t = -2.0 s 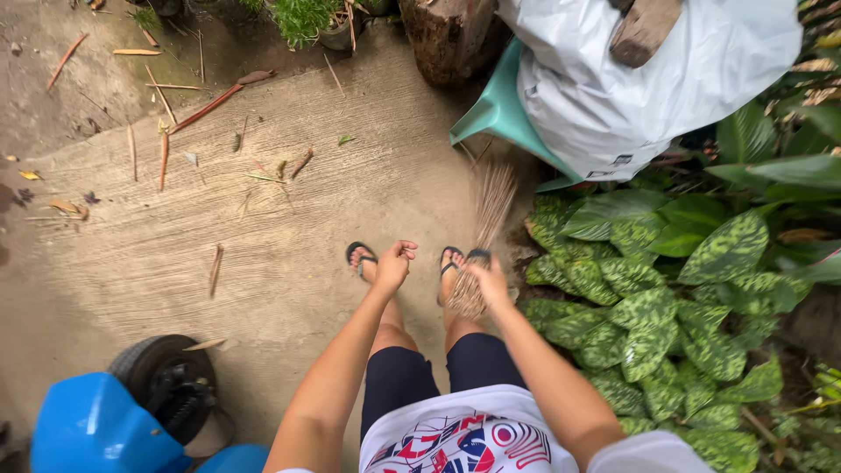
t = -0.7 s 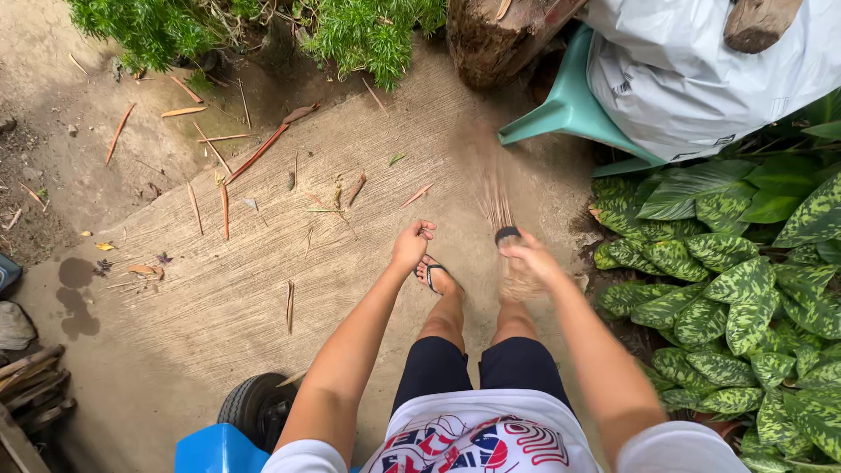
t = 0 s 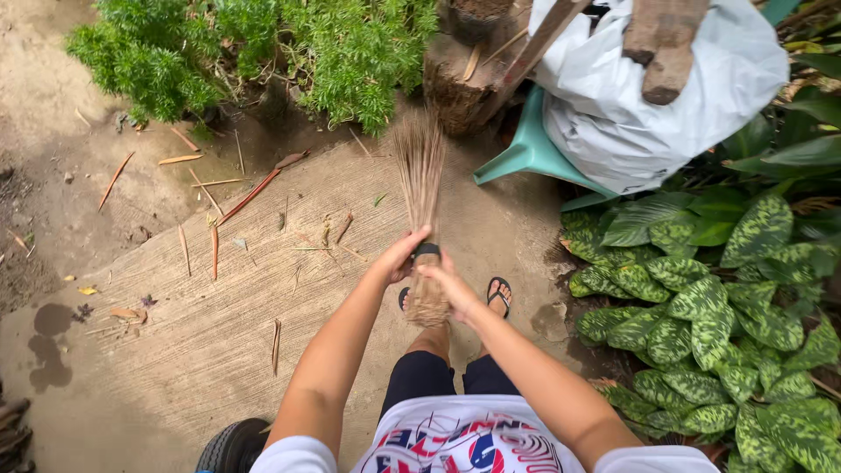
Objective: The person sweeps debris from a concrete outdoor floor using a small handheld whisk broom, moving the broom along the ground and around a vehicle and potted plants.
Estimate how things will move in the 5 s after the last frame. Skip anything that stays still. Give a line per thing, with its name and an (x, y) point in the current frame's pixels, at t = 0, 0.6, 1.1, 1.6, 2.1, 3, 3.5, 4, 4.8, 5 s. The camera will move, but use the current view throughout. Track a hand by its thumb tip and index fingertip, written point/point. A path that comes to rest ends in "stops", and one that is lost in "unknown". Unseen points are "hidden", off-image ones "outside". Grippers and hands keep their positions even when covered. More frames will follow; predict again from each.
stick whisk broom with black band: (424, 236) (411, 223) (433, 151) (428, 138) (432, 131) (421, 138) (396, 167) (401, 171) (380, 237) (390, 231)
thin brown twig: (505, 47) (505, 47) (505, 47) (505, 47) (505, 47) (507, 47) (401, 138) hidden hidden hidden
left hand: (423, 244)/(410, 236) (414, 203)/(423, 214) (422, 141)/(437, 135) (417, 127)/(432, 121) (417, 119)/(433, 117) (409, 123)/(423, 121) (391, 143)/(403, 147) (387, 161)/(405, 163) (375, 234)/(374, 235) (390, 234)/(379, 234)
right hand: (425, 267)/(436, 250) (461, 171)/(459, 165) (512, 101)/(519, 94) (519, 112)/(514, 107) (464, 55)/(500, 51) (480, 68)/(486, 72) (394, 119)/(400, 120) (458, 72)/(472, 56) (385, 204)/(389, 211) (394, 237)/(395, 246)

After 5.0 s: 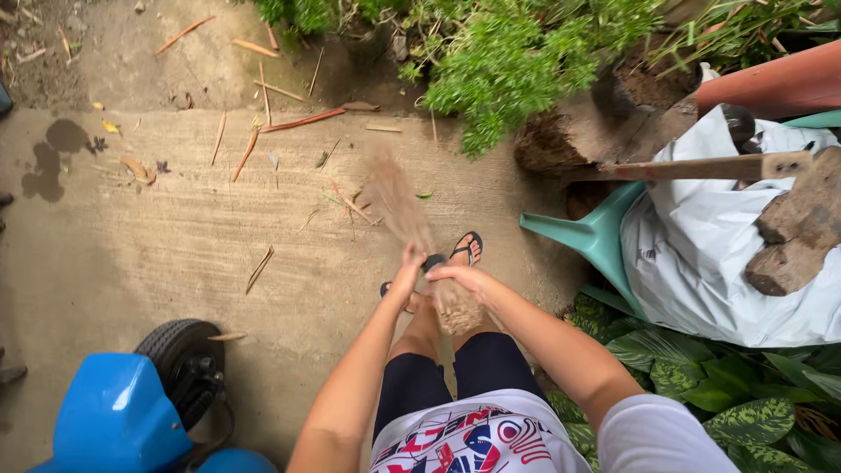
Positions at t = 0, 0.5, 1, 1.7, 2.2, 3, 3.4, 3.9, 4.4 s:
stick whisk broom with black band: (427, 256) (415, 256) (454, 256) (445, 244) (466, 275) (444, 271) (455, 237) (444, 223) (341, 255)
thin pale stick: hidden hidden hidden hidden hidden (399, 253) (398, 248) (388, 247) (378, 252)
left hand: (425, 256)/(412, 245) (404, 271)/(406, 262) (412, 277)/(418, 267) (432, 243)/(439, 232) (433, 247)/(442, 242) (399, 259)/(406, 254) (398, 262)/(404, 257) (375, 268)/(382, 261) (338, 285)/(344, 276)
right hand: (430, 274)/(425, 279) (412, 269)/(415, 269) (438, 266)/(441, 266) (439, 248)/(434, 246) (484, 270)/(470, 279) (457, 265)/(446, 277) (440, 248)/(442, 251) (428, 237)/(438, 229) (336, 276)/(345, 275)

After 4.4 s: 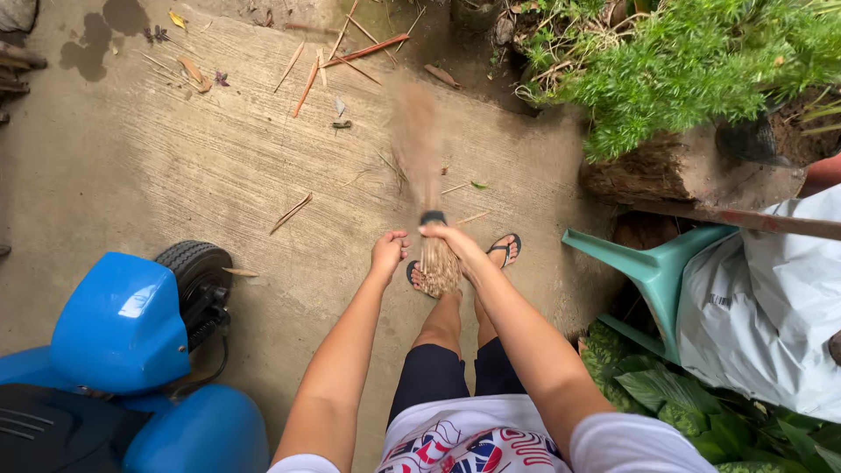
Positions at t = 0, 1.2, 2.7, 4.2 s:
stick whisk broom with black band: (431, 210) (450, 235) (319, 95) (267, 322)
left hand: (400, 241)/(407, 234) (371, 247)/(379, 239) (336, 210)/(340, 200) (307, 329)/(306, 319)
right hand: (424, 230)/(424, 232) (437, 238)/(428, 242) (324, 85)/(316, 101) (269, 316)/(283, 318)

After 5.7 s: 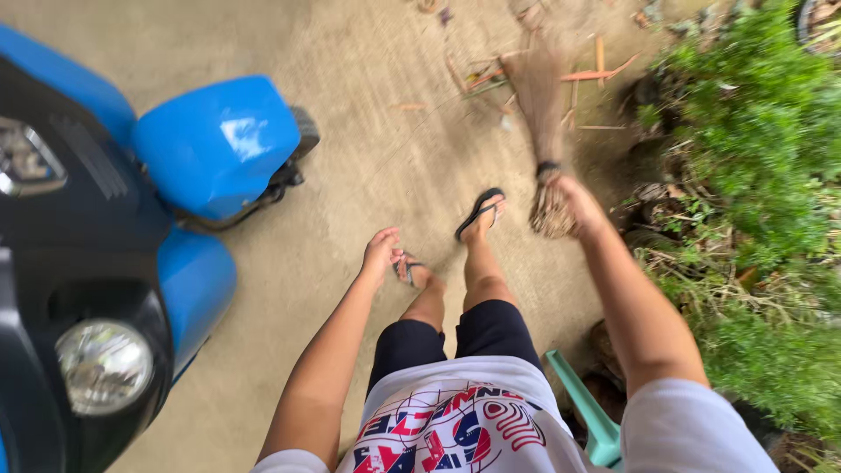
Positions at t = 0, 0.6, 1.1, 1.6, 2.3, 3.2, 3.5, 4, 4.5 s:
stick whisk broom with black band: (547, 158) (521, 143) (533, 126) (555, 39) (399, 3) outside outside outside outside
left hand: (394, 237)/(398, 230) (445, 172)/(447, 165) (459, 156)/(463, 152) (417, 155)/(424, 153) (372, 32)/(381, 30) outside outside outside outside
right hand: (551, 184)/(540, 187) (545, 135)/(527, 145) (538, 145)/(526, 156) (576, 44)/(562, 50) (431, 1)/(420, 4) outside outside outside outside

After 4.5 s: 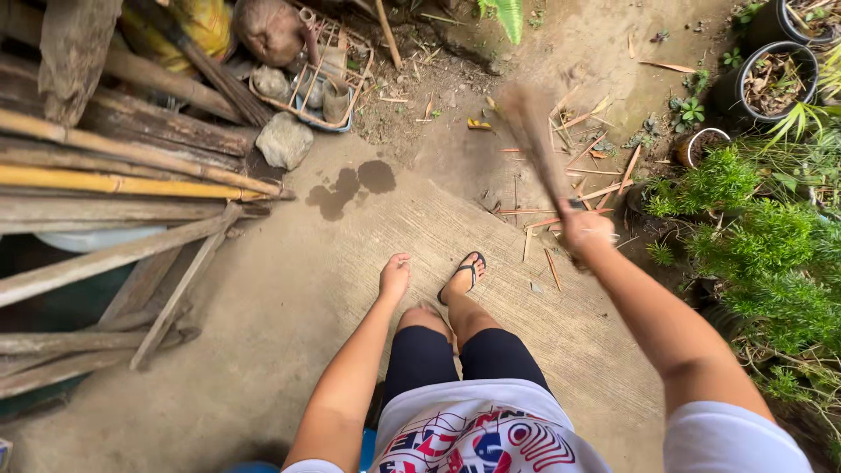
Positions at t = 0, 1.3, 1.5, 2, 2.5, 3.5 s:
stick whisk broom with black band: (559, 188) (449, 126) (444, 142) (542, 131) (517, 167) (704, 104)
left hand: (406, 265)/(409, 256) (372, 165)/(378, 157) (358, 178)/(364, 176) (389, 149)/(393, 146) (449, 153)/(457, 150) (500, 167)/(507, 165)
right hand: (566, 234)/(560, 200) (442, 162)/(456, 137) (432, 186)/(452, 154) (543, 175)/(543, 150) (549, 193)/(548, 187) (672, 165)/(697, 131)

